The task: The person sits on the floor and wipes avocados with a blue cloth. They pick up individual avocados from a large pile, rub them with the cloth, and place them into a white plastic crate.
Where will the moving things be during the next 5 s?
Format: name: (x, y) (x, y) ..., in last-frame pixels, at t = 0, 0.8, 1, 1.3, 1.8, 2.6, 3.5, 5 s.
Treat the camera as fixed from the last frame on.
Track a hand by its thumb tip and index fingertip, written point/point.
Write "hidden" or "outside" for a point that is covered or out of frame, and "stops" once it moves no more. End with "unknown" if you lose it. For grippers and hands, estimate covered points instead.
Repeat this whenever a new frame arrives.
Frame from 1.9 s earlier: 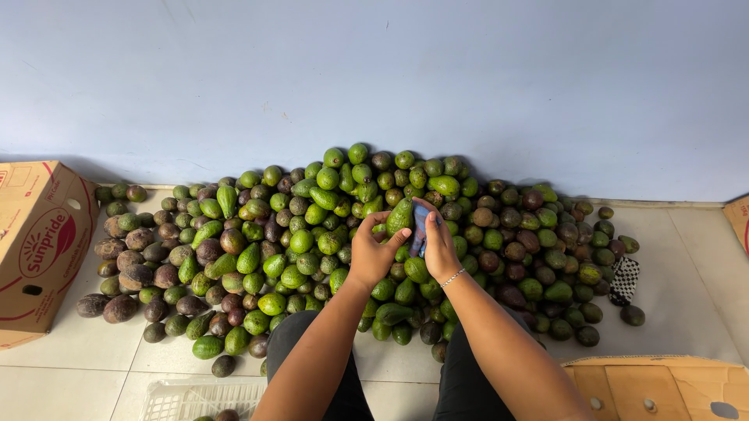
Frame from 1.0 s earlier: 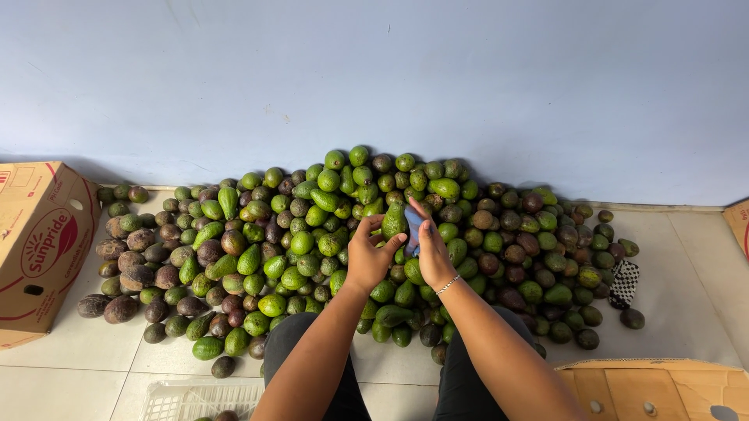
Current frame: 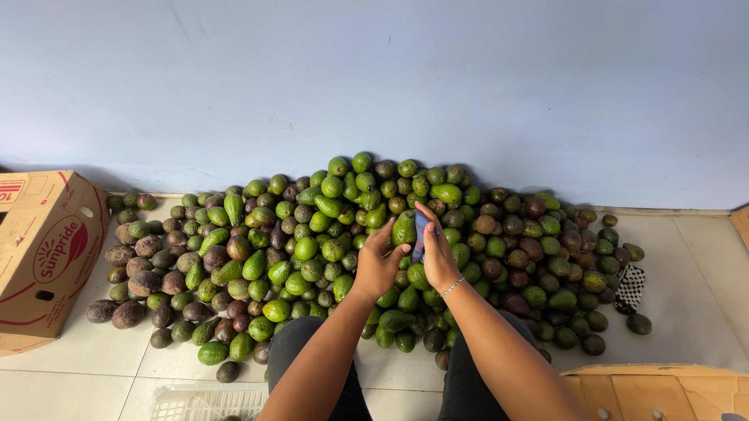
left hand: (406, 241)/(391, 219) (405, 239)/(386, 218) (404, 238)/(388, 223) (419, 250)/(405, 225) (408, 241)/(391, 225) (410, 243)/(385, 224) (410, 245)/(389, 226) (417, 250)/(400, 228)

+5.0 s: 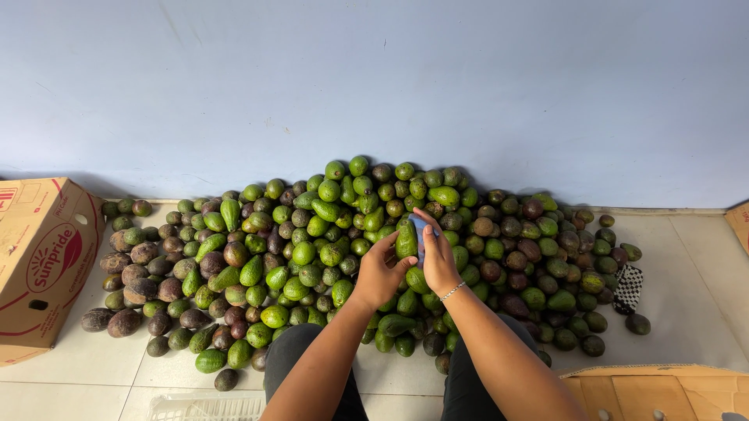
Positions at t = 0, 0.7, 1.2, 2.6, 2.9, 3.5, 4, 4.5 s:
left hand: (415, 253)/(398, 232) (409, 251)/(399, 225) (402, 245)/(383, 226) (419, 259)/(403, 231) (407, 248)/(387, 227) (419, 257)/(405, 228) (414, 252)/(398, 230) (410, 250)/(395, 231)

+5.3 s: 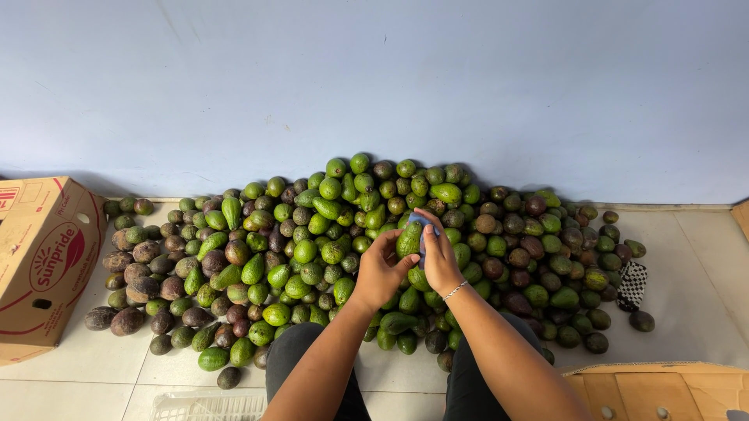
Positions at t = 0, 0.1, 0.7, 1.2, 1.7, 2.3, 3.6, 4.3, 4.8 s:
green pear-shaped avocado: (408, 239) (405, 234) (409, 239) (393, 233) (409, 237) (398, 234) (411, 242) (409, 240) (399, 240)
left hand: (417, 254)/(403, 233) (412, 248)/(396, 229) (408, 250)/(401, 227) (403, 244)/(382, 227) (414, 251)/(402, 229) (405, 245)/(389, 225) (421, 256)/(406, 232) (413, 251)/(402, 230) (410, 252)/(395, 230)

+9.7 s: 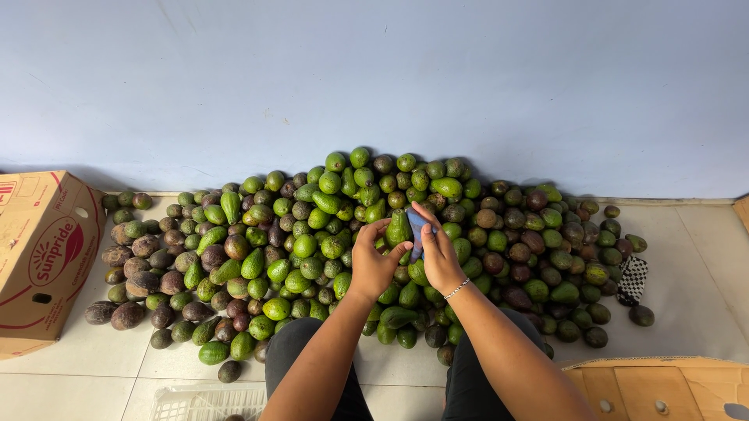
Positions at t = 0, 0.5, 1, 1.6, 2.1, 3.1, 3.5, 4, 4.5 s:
green pear-shaped avocado: (398, 228) (416, 237) (401, 227) (401, 227) (402, 223) (406, 220) (401, 222) (393, 218) (400, 222)
blue cloth: (415, 229) (429, 226) (418, 231) (439, 223) (496, 242) (485, 259) stops
left hand: (410, 240)/(388, 221) (421, 247)/(413, 227) (406, 239)/(393, 221) (403, 239)/(392, 221) (402, 236)/(391, 216) (406, 232)/(394, 214) (401, 234)/(385, 209) (397, 228)/(385, 207) (398, 237)/(396, 214)
right hand: (430, 223)/(415, 204) (440, 217)/(423, 201) (431, 222)/(417, 201) (440, 208)/(439, 207) (501, 232)/(511, 234) (495, 274)/(503, 268) (490, 257)/(497, 252) (413, 239)/(413, 218) (413, 235)/(413, 220)

